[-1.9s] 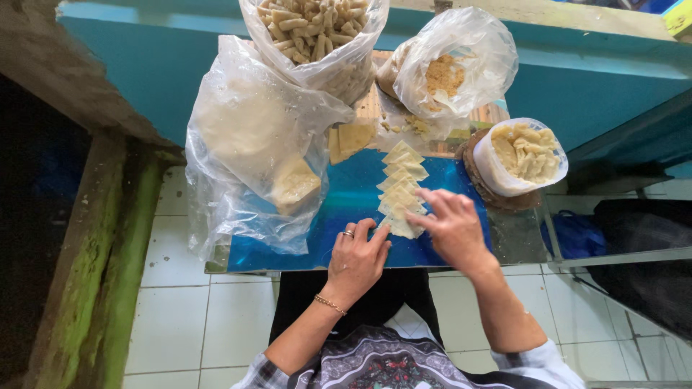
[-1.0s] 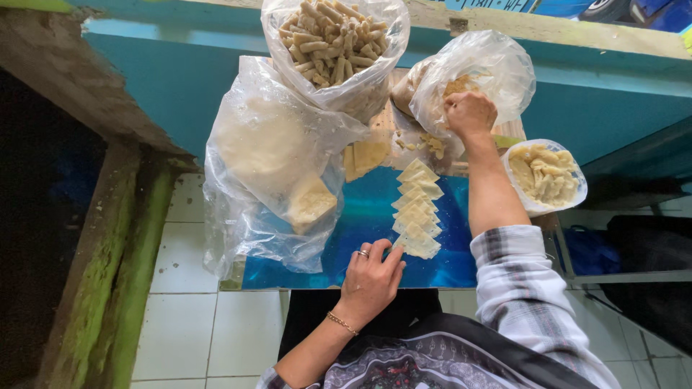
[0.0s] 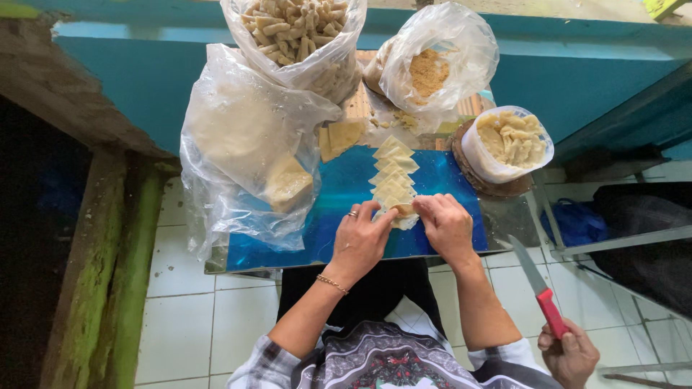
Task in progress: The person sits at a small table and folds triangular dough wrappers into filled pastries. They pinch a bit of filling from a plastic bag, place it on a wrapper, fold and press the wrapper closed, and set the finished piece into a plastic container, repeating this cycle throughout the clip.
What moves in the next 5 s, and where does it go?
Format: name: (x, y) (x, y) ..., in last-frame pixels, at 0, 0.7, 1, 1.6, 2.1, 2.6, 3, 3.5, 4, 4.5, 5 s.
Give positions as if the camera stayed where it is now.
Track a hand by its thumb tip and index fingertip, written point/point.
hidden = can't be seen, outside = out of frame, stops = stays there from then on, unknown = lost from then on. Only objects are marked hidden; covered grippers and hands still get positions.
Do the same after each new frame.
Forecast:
small white plastic spoon: (405, 207) (401, 203) (413, 180) (422, 64) stops
triangular dough wrapper: (402, 218) (402, 218) (402, 218) (402, 218) (394, 219) (393, 219) (393, 220) (398, 226) (396, 232) (396, 231) (401, 229)
left hand: (388, 227)/(395, 211) (382, 230)/(393, 214) (381, 229)/(389, 211) (377, 223)/(370, 215) (381, 224)/(374, 218) (384, 224)/(376, 219) (391, 230)/(391, 226) (378, 215)/(380, 208) (389, 238)/(386, 237) (395, 240)/(390, 239) (393, 236)/(395, 235)
right hand: (416, 206)/(417, 201) (416, 203)/(415, 195) (432, 176)/(429, 173) (424, 160)/(427, 155) (408, 221)/(417, 214) (404, 221)/(409, 214) (398, 234)/(399, 217) (405, 240)/(400, 233) (402, 240)/(399, 234) (401, 236)/(403, 232) (404, 231)/(411, 222)

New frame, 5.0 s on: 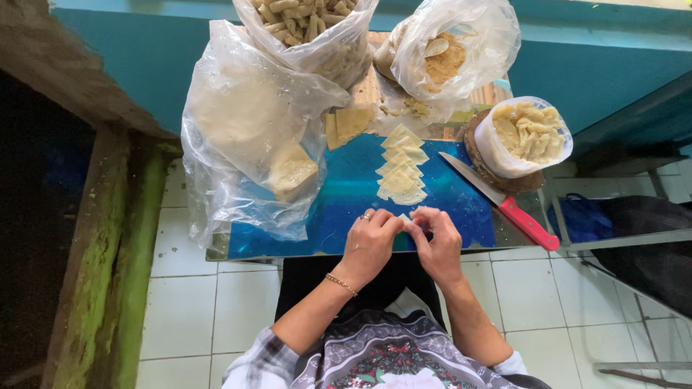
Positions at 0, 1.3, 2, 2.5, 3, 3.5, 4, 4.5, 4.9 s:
small white plastic spoon: (436, 49) hidden hidden hidden (457, 68) (426, 155) (412, 186) (448, 111) (449, 61)
left hand: (397, 228)/(400, 227) (391, 211)/(389, 210) (390, 215)/(389, 214) (390, 215)/(389, 214) (392, 215)/(390, 213) (383, 204)/(385, 200) (388, 204)/(401, 191) (378, 201)/(376, 191) (383, 196)/(374, 189)
right hand: (409, 223)/(416, 214) (394, 27)/outside (432, 53)/(435, 50) (453, 51)/(453, 47) (473, 63)/(466, 62) (452, 158)/(445, 153) (441, 197)/(430, 187) (480, 121)/(473, 118) (433, 124)/(433, 124)

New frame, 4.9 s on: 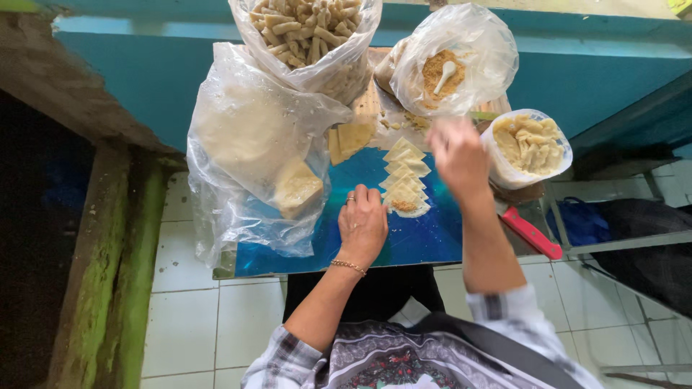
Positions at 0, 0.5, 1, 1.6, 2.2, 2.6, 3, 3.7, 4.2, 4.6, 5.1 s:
triangular dough wrapper: (408, 205) (406, 204) (403, 208) (402, 199) (400, 199) (407, 235) (408, 233) (408, 233) (409, 231) (411, 232) (410, 226)
left hand: (386, 208)/(376, 202) (389, 202)/(383, 199) (394, 212)/(394, 208) (398, 205)/(395, 202) (387, 192)/(386, 191) (392, 217)/(392, 214) (401, 237)/(397, 237) (401, 239)/(400, 239) (403, 233)/(400, 234) (400, 234)/(402, 234) (400, 229)/(403, 223)
right hand: (434, 137)/(433, 137) (418, 206)/(426, 201) (406, 221)/(408, 203) (402, 201)/(403, 196) (404, 203)/(407, 201) (407, 243)/(413, 241) (409, 248)/(411, 239) (410, 242)/(412, 236) (409, 243)/(414, 233) (419, 243)/(415, 231) (413, 234)/(413, 216)

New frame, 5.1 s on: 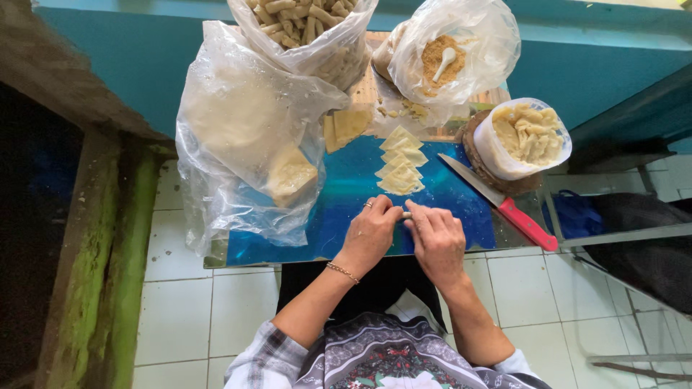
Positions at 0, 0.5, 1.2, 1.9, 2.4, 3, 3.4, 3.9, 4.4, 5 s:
small white plastic spoon: (446, 61) (446, 61) hidden hidden (440, 90) (412, 174) (418, 159) (445, 62) (442, 74) (442, 74)
left hand: (395, 219)/(399, 212) (388, 206)/(387, 194) (387, 213)/(389, 197) (387, 213)/(389, 196) (384, 204)/(386, 193) (388, 191)/(403, 176) (381, 186)/(388, 175) (383, 187)/(375, 183) (388, 186)/(380, 181) (395, 190)/(397, 183)
right hand: (408, 223)/(409, 205) (411, 78)/(404, 73) (440, 58)/(447, 62) (433, 51)/(437, 53) (454, 80)/(451, 88) (427, 175)/(427, 172) (438, 162)/(438, 161) (440, 55)/(457, 36) (414, 184)/(422, 181) (406, 196)/(414, 173)

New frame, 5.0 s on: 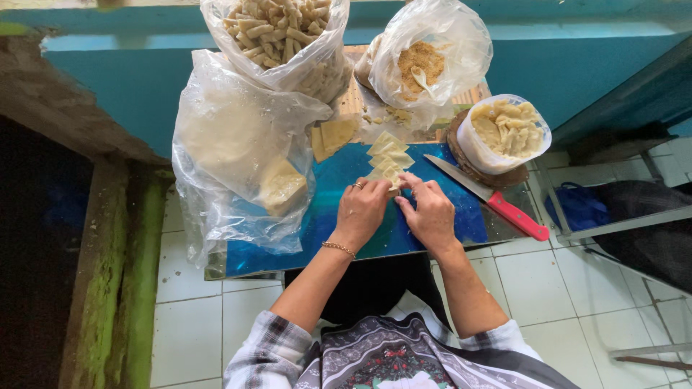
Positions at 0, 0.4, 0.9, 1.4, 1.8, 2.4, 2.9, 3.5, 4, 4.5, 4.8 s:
triangular dough wrapper: (395, 184) (390, 179) (391, 213) (393, 218) (396, 217) (394, 214) (398, 217) (398, 216) (395, 217) (393, 214) (386, 206)
left hand: (387, 194)/(388, 187) (381, 187)/(381, 186) (385, 217)/(382, 216) (391, 231)/(388, 230) (391, 222)/(386, 222) (391, 217)/(389, 218) (390, 224)/(393, 218) (390, 222)/(393, 219) (391, 220)/(390, 220) (390, 219)/(387, 211) (384, 207)/(384, 202)
right hand: (398, 198)/(403, 175) (392, 191)/(390, 183) (393, 220)/(397, 215) (399, 222)/(400, 219) (398, 226)/(402, 221) (398, 221)/(401, 215) (487, 159)/(505, 138) (505, 172)/(511, 163) (423, 218)/(395, 208) (401, 213)/(402, 208) (392, 224)/(393, 204)

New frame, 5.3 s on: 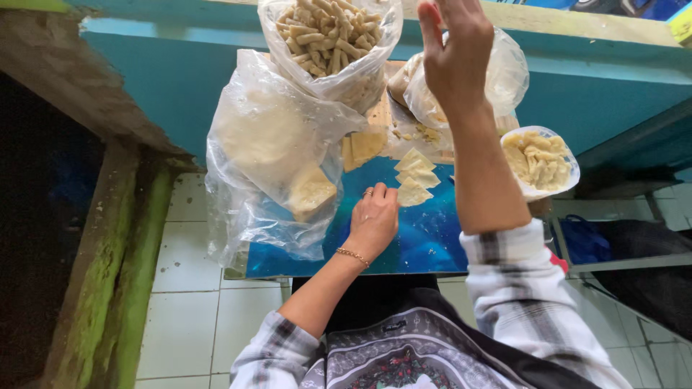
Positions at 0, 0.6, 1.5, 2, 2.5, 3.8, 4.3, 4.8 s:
small white plastic spoon: (453, 102) (453, 102) hidden hidden (443, 153) (470, 98) (447, 103) (447, 103)
triangular dough wrapper: (412, 193) (411, 204) (403, 229) stops
left hand: (397, 206)/(392, 201) (400, 206)/(393, 202) (391, 234)/(385, 235) (391, 234)/(385, 235) (383, 223)/(382, 220) (397, 243)/(392, 234) (388, 231)/(385, 227) (386, 230)/(383, 228)
right hand: (431, 14)/outside (420, 203)/(428, 201) (459, 90)/(457, 90) (461, 92)/(458, 93) (463, 154)/(458, 155) (488, 107)/(481, 102) (511, 187)/(528, 163) (524, 201)/(533, 193)

